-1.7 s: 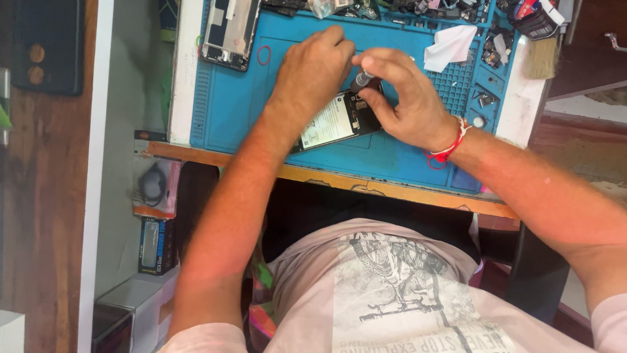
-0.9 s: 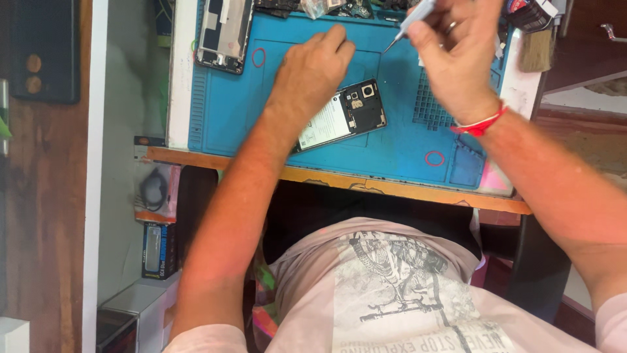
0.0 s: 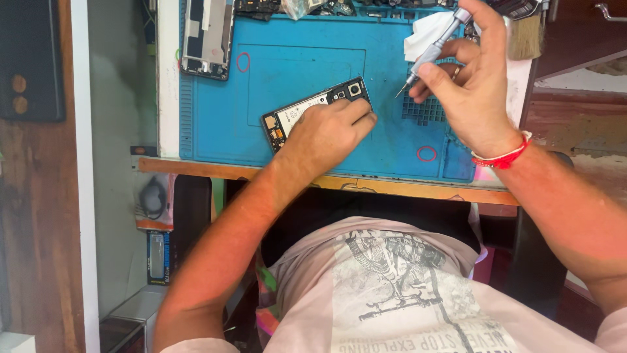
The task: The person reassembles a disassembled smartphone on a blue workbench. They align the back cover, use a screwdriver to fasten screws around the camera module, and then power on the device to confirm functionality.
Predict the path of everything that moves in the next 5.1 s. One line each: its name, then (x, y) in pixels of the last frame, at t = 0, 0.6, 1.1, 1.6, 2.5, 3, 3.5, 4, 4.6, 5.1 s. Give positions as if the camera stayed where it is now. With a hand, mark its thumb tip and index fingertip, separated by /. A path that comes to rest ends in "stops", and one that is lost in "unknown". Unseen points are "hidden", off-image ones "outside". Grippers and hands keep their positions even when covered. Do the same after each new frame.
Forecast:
silver precision screwdriver: (432, 52) (410, 72) (407, 74) (395, 88) (379, 113) (379, 114) (385, 111) (391, 98) (397, 86) (397, 84)
left hand: (360, 129)/(368, 119) (358, 135)/(367, 124) (355, 136)/(365, 120) (352, 122)/(352, 114) (304, 80)/(300, 75) (303, 71)/(301, 65) (309, 59)/(309, 59) (326, 79)/(315, 79) (356, 130)/(352, 126) (355, 142)/(354, 138)
right hand: (424, 70)/(465, 11) (404, 93)/(435, 36) (401, 96)/(433, 39) (390, 111)/(411, 53) (381, 122)/(380, 99) (383, 123)/(381, 100) (388, 121)/(389, 97) (391, 114)/(396, 70) (395, 107)/(411, 54) (396, 103)/(415, 47)

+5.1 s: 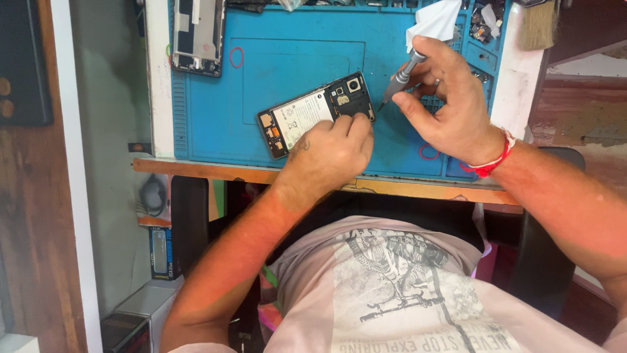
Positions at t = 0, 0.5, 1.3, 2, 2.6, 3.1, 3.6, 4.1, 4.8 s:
silver precision screwdriver: (400, 79) (402, 78) (400, 83) (387, 93) (386, 97) (369, 130) (374, 122) (372, 121) (376, 114)
left hand: (355, 141)/(354, 137) (356, 139)/(360, 125) (352, 139)/(358, 126) (349, 140)/(351, 131) (326, 116)/(318, 113) (322, 111)/(314, 108) (348, 149)/(321, 81) (346, 145)/(322, 84) (344, 146)/(322, 88)
right hand: (399, 99)/(419, 40) (402, 99)/(425, 42) (391, 110)/(424, 43) (382, 121)/(405, 55) (382, 120)/(404, 62) (386, 132)/(364, 131) (377, 130)/(369, 112) (374, 133)/(369, 116) (376, 131)/(383, 91)

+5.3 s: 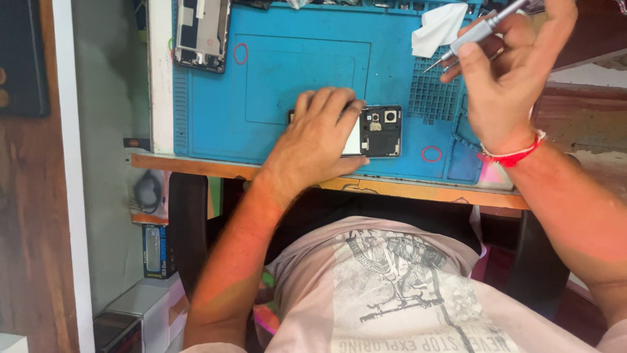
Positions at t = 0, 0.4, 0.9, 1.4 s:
silver precision screwdriver: (475, 34) (467, 30) (468, 27) (461, 29)
left hand: (361, 166)/(359, 103) (367, 92)/(365, 65) (357, 58)/(348, 55) (360, 72)/(361, 70)
right hand: (469, 63)/(532, 6) (467, 58)/outside (463, 45)/outside (454, 42)/(503, 4)

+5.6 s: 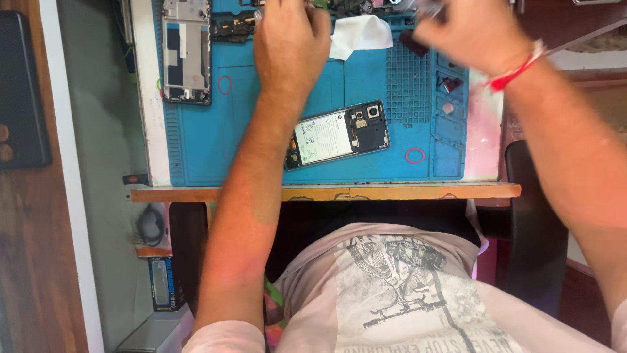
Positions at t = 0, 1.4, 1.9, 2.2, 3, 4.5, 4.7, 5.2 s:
silver precision screwdriver: (423, 8) (411, 14) (405, 17) (397, 42) (387, 53) (390, 82) (392, 79) (382, 99)
left hand: (314, 8)/(305, 2) (368, 72)/(371, 67) (364, 72)/(370, 64) (366, 73)/(359, 62) (358, 83)/(350, 68) stops
right hand: (407, 41)/(415, 22) (402, 28)/(425, 8) (396, 30)/(423, 7) (388, 59)/outside (376, 75)/(397, 11) (394, 96)/(405, 49) (396, 95)/(408, 44) (384, 102)/(385, 83)

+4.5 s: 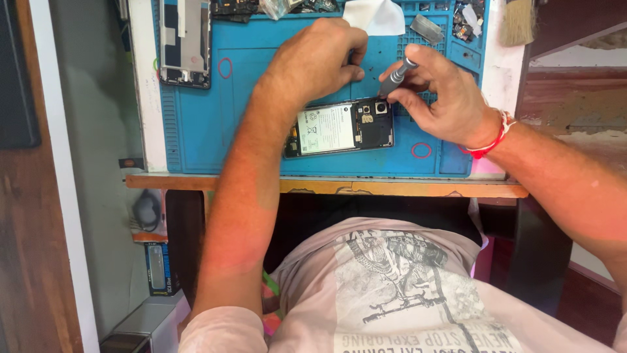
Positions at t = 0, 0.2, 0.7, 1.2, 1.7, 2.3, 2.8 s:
silver precision screwdriver: (395, 77) (397, 75) (386, 95) (387, 94) (387, 96) (386, 99) (383, 102)
right hand: (397, 92)/(412, 44) (399, 91)/(415, 39) (388, 98)/(391, 78) (387, 102)/(394, 77) (388, 105)/(394, 81) (388, 104)/(390, 84) (387, 107)/(388, 91)

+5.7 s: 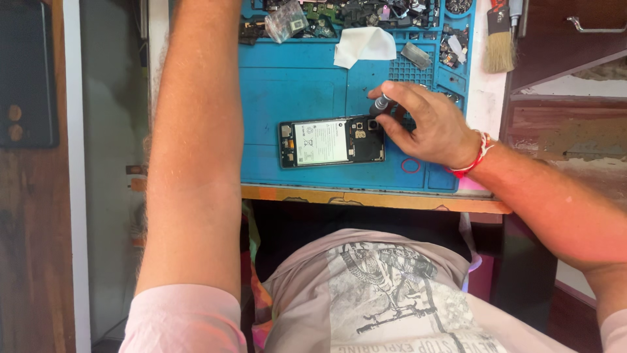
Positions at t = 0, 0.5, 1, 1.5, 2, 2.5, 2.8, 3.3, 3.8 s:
opened smartphone with white battery: (331, 141) (331, 141) (330, 147) (264, 108) (319, 149) (321, 152) (321, 152) stops
silver precision screwdriver: (380, 104) (437, 47) (461, 37) (403, 122) (405, 140) (407, 159) (405, 163) hidden hidden
right hand: (380, 117)/(386, 81) (424, 72)/(476, 19) (457, 56)/(521, 0) (409, 137)/(396, 109) (392, 163)/(387, 137) (386, 156)/(383, 145) (385, 156)/(381, 147) (383, 170)/(380, 124) (377, 186)/(380, 125)

